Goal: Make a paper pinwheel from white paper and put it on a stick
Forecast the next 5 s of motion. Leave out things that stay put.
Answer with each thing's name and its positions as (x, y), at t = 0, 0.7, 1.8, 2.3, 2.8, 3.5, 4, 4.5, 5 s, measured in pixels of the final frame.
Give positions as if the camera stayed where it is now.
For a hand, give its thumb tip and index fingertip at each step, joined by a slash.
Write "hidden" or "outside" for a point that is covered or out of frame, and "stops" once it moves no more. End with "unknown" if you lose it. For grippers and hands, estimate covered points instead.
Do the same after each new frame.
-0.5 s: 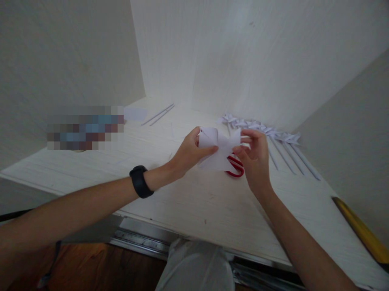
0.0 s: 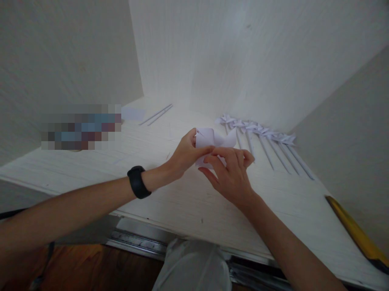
right hand: (203, 166)/(205, 161) (216, 151)/(216, 154) (221, 149)/(222, 152) (221, 149)/(222, 153) (222, 149)/(223, 153) (224, 148)/(227, 147) (220, 149)/(218, 142) (218, 150)/(215, 146) (217, 151)/(215, 146)

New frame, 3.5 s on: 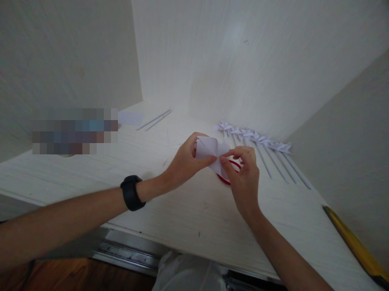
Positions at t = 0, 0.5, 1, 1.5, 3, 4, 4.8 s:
left hand: (217, 158)/(209, 142) (217, 157)/(210, 144) (216, 159)/(209, 144) (215, 159)/(209, 144) (208, 140)/(209, 147) (218, 159)/(213, 151) (218, 160)/(218, 151)
right hand: (223, 157)/(225, 155) (218, 158)/(216, 150) (217, 159)/(213, 154) (215, 160)/(213, 154) (222, 156)/(220, 154) (217, 159)/(214, 154) (218, 158)/(215, 154)

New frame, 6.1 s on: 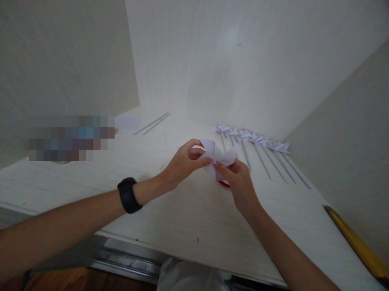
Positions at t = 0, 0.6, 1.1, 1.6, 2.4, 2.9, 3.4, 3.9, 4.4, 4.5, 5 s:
white paper pinwheel: (216, 159) (215, 159) (188, 125) (192, 131) (196, 137) (201, 143) (204, 147) (204, 149) (203, 151) stops
small wooden toothpick piece: hidden hidden hidden hidden (171, 170) (206, 153) (209, 149) (209, 152) (205, 155) (203, 154) hidden
left hand: (215, 160)/(209, 148) (214, 161)/(205, 150) (186, 125)/(177, 119) (191, 132)/(182, 126) (195, 138)/(187, 132) (201, 144)/(191, 136) (203, 148)/(194, 140) (202, 151)/(195, 142) (199, 153)/(195, 143) (199, 154)/(195, 144) (199, 157)/(196, 146)
right hand: (214, 161)/(211, 158) (214, 160)/(212, 160) (202, 170)/(201, 166) (167, 167)/(164, 164) (173, 172)/(170, 175) (209, 151)/(208, 151) (211, 151)/(211, 151) (209, 152)/(209, 151) (206, 153)/(210, 160) (206, 154)/(207, 160) (203, 155)/(206, 162)

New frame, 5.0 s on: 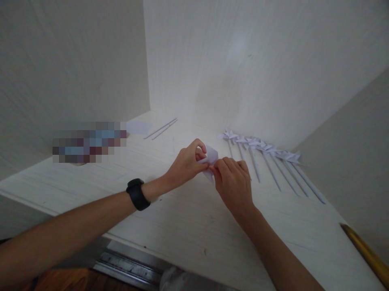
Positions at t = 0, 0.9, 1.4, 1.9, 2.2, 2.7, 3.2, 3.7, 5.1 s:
white paper pinwheel: (210, 162) (211, 161) (211, 164) (212, 164) (214, 165) (216, 165) (215, 167) (200, 180) (200, 180)
left hand: (207, 166)/(205, 154) (208, 163)/(203, 151) (210, 166)/(207, 152) (212, 165)/(207, 151) (214, 165)/(208, 150) (214, 166)/(209, 152) (214, 172)/(213, 155) (206, 168)/(208, 158) (149, 135)/(150, 134)
right hand: (212, 164)/(215, 172) (213, 163)/(214, 168) (214, 162)/(214, 167) (217, 162)/(216, 164) (220, 158)/(229, 154) (211, 165)/(216, 162) (209, 170)/(213, 165) (233, 154)/(226, 155) (228, 166)/(226, 168)

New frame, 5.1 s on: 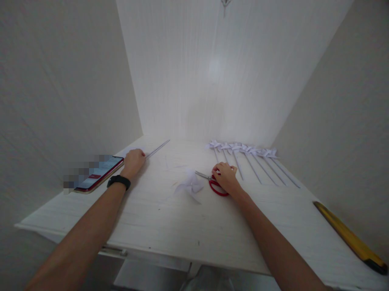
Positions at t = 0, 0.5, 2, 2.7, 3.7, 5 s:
red-handled scissors: (213, 181) (213, 181) (214, 170) (213, 166) stops
rolled white paper stick: (157, 150) (201, 161) (171, 157) stops
left hand: (144, 157)/(145, 156) (173, 167)/(175, 168) (185, 154)/(187, 153) (187, 152)/(191, 151) stops
right hand: (215, 171)/(213, 173) (217, 160)/(214, 156) (217, 176)/(218, 171) (204, 168)/(215, 167) (204, 167)/(215, 168) (208, 165)/(217, 168)

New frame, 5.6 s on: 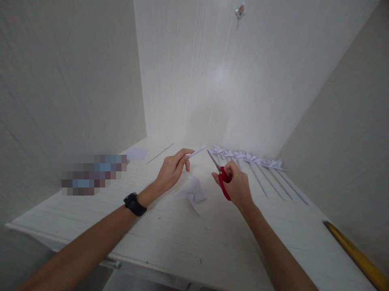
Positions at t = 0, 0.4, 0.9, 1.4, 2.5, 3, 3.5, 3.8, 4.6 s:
red-handled scissors: (221, 172) (219, 174) (219, 174) (219, 174) (218, 174) (219, 173) (217, 186) (217, 187) (229, 187)
rolled white paper stick: (179, 163) (181, 163) (181, 163) (181, 163) (181, 163) (174, 158) (172, 166) (173, 165) (173, 169)
left hand: (189, 156)/(195, 152) (188, 158)/(199, 147) (188, 160)/(201, 147) (187, 161)/(201, 147) (188, 161)/(201, 148) (182, 153)/(190, 139) (189, 159)/(198, 148) (188, 159)/(197, 151) (186, 163)/(197, 155)
right hand: (215, 173)/(226, 175) (213, 174)/(223, 176) (212, 175)/(223, 178) (211, 175)/(222, 178) (212, 174)/(223, 179) (215, 177)/(223, 175) (221, 188)/(221, 186) (215, 181)/(214, 180) (200, 186)/(200, 188)

